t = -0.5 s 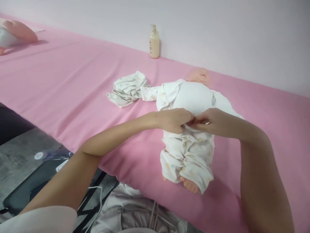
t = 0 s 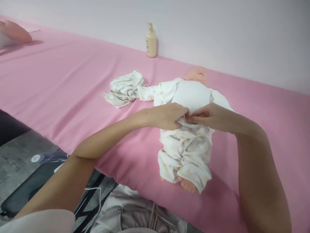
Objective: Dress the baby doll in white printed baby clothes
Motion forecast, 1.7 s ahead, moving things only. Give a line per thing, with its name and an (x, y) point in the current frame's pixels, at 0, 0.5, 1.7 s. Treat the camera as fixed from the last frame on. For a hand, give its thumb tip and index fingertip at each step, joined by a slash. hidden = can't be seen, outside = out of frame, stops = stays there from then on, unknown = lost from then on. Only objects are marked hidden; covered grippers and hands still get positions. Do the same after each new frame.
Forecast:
white printed baby pants: (186, 151) (184, 151) (184, 140)
left hand: (177, 124)/(182, 123) (190, 135)/(186, 128) (180, 98)/(171, 101)
right hand: (187, 123)/(196, 127) (192, 127)/(198, 127) (203, 105)/(207, 110)

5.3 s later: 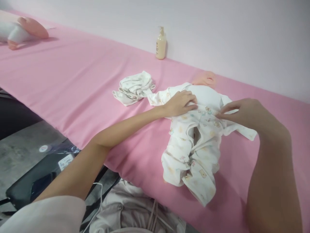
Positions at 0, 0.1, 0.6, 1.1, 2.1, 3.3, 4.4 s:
white printed baby pants: (193, 149) (192, 149) (194, 140) (197, 141) (195, 139) (192, 140) (192, 140)
baby doll: (201, 111) (201, 111) (201, 111) (203, 106) (202, 105) (198, 106) (200, 107)
left hand: (198, 107)/(195, 106) (197, 107)/(193, 107) (197, 93)/(189, 96) (194, 93)/(193, 98) (197, 93)/(189, 97) (190, 96)/(175, 100) (186, 98)/(175, 97)
right hand: (216, 117)/(223, 116) (215, 116)/(218, 116) (214, 100)/(219, 106) (223, 98)/(214, 103) (221, 104)/(226, 112) (218, 103)/(220, 111) (218, 106)/(219, 112)

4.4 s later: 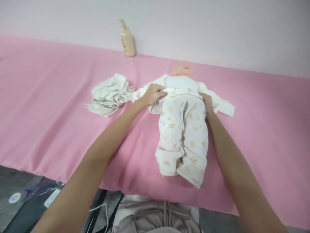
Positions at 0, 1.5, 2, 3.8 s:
white printed baby pants: (183, 133) (190, 134) (187, 133) (187, 141)
white printed baby top: (172, 84) (172, 84) (172, 84) (189, 94)
left hand: (167, 93)/(157, 95) (177, 87)/(173, 91) (173, 90)/(167, 94) (187, 103)/(192, 94)

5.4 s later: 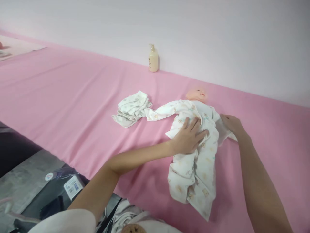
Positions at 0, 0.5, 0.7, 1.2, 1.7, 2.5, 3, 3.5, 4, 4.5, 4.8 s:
white printed baby top: (196, 118) (192, 116) (189, 116) (187, 119) (194, 120) (201, 124) (203, 124) (200, 124) stops
left hand: (198, 141)/(207, 131) (199, 141)/(206, 131) (200, 141)/(207, 132) (198, 136)/(206, 128) (194, 130)/(202, 126) (202, 105)/(202, 106) (200, 105)/(202, 105) (201, 105)/(205, 104) (202, 104)/(202, 102) (200, 106)/(203, 105) (200, 108)/(203, 107)
right hand: (220, 115)/(220, 121) (211, 109)/(211, 111) unknown

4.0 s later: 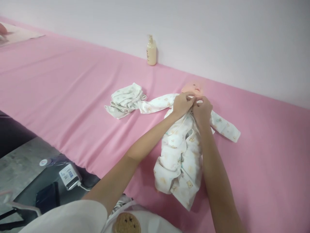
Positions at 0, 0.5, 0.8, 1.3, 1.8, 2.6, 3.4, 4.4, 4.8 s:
left hand: (195, 98)/(196, 96) (193, 100)/(197, 99) (193, 103)/(196, 102) (190, 109)/(192, 111) (193, 111)/(195, 114) (191, 106)/(200, 102) (190, 111)/(199, 103) (191, 107)/(198, 99) (192, 108)/(198, 99)
right hand: (195, 100)/(195, 102) (196, 103)/(198, 106) (198, 101)/(199, 105) (199, 110)/(197, 111) (199, 113)/(197, 107) (204, 108)/(199, 100) (197, 114)/(195, 113) stops

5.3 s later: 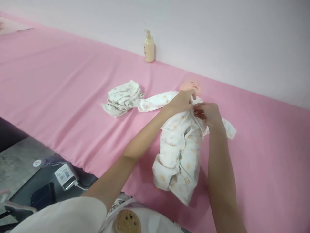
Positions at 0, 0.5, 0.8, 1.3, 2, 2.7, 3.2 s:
left hand: (189, 105)/(196, 101) (186, 115)/(186, 117) (181, 118)/(186, 121) unknown
right hand: (195, 108)/(194, 107) (190, 119)/(189, 112) (190, 121)/(190, 120) (196, 121)/(196, 122) (194, 120)/(193, 122) (189, 124)/(191, 126) (189, 125)/(192, 127)

